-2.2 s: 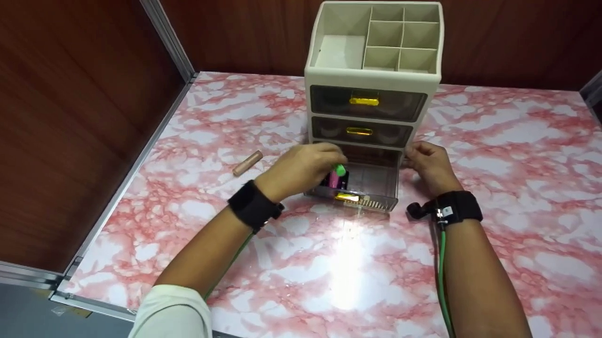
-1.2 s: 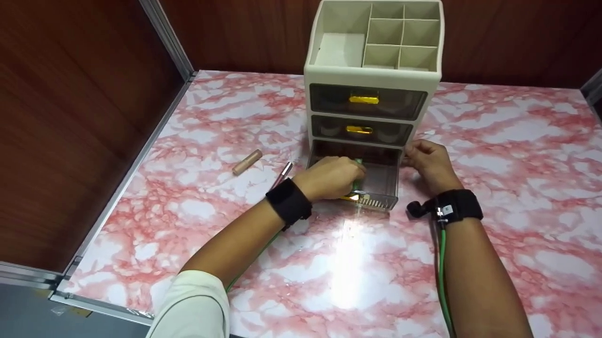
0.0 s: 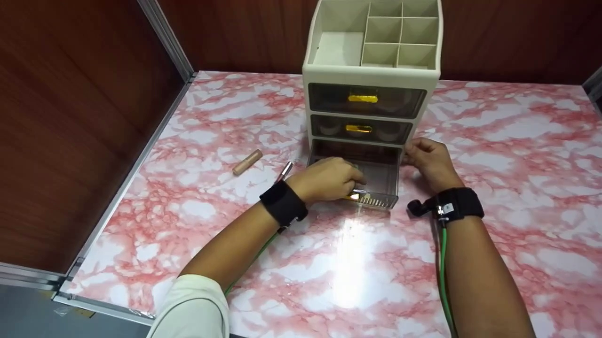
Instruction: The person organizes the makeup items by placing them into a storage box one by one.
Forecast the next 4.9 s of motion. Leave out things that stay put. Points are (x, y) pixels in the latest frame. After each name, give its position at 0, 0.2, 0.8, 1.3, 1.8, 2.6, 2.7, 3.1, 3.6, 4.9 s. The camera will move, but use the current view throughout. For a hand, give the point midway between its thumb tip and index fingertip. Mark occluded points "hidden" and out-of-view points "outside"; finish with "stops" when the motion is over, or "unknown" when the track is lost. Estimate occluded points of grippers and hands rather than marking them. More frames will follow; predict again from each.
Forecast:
beige lipstick tube: (247, 162) (247, 162) (247, 162) (249, 157) (250, 153) (259, 148) (263, 145) (282, 139) (311, 141) (372, 165)
left hand: (365, 180) (363, 179) (334, 164) (271, 140) (266, 151) (276, 142) (280, 140) (300, 134) (330, 138) (387, 163)

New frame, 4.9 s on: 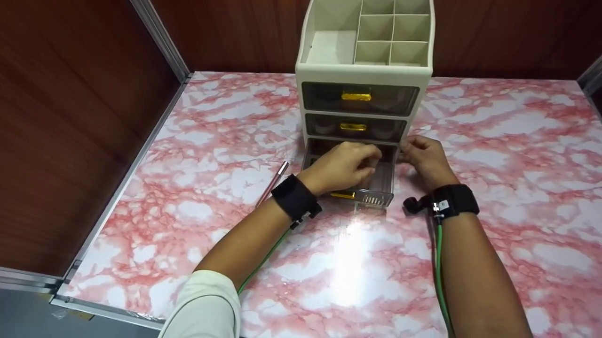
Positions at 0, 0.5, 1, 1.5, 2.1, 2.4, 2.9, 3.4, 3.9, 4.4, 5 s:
beige lipstick tube: (367, 163) (364, 169) (361, 174) stops
pink lip pencil with silver cap: (272, 184) (272, 184) (272, 184) (272, 184) (272, 184) (272, 184) (272, 184) (272, 184) (272, 185) (274, 183) (281, 164)
left hand: (382, 161) (375, 164) (370, 168) (368, 171) (366, 167) (351, 164) (322, 169) (294, 170) (284, 172) (278, 188) (282, 168)

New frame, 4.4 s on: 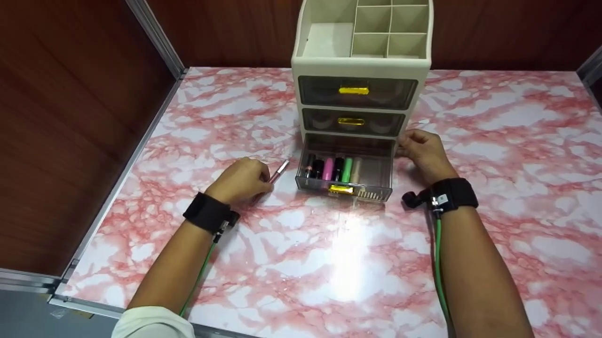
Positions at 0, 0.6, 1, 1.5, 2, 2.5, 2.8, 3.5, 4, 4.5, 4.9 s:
pink lip pencil with silver cap: (272, 179) (278, 160) (306, 154) (345, 160) hidden hidden hidden hidden hidden (361, 163) (361, 163)
left hand: (276, 184) (279, 164) (312, 155) (351, 165) (373, 165) (378, 164) (378, 165) (372, 168) (372, 171) (358, 160) (314, 167)

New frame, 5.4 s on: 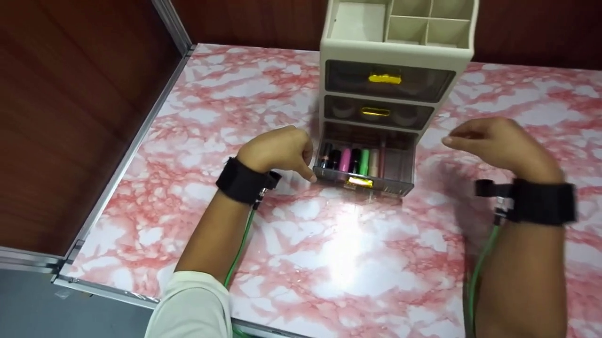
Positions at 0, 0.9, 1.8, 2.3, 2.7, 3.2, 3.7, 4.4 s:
clear drawer with gold handle: (365, 168) (365, 167) (368, 154) (370, 143) (371, 141) (370, 137) (369, 136) hidden
left hand: (314, 173) (317, 172) (323, 155) (325, 142) (329, 122) stops
right hand: (451, 138) (416, 187) (422, 163) (418, 151) (412, 139) (410, 143) (410, 144) unknown

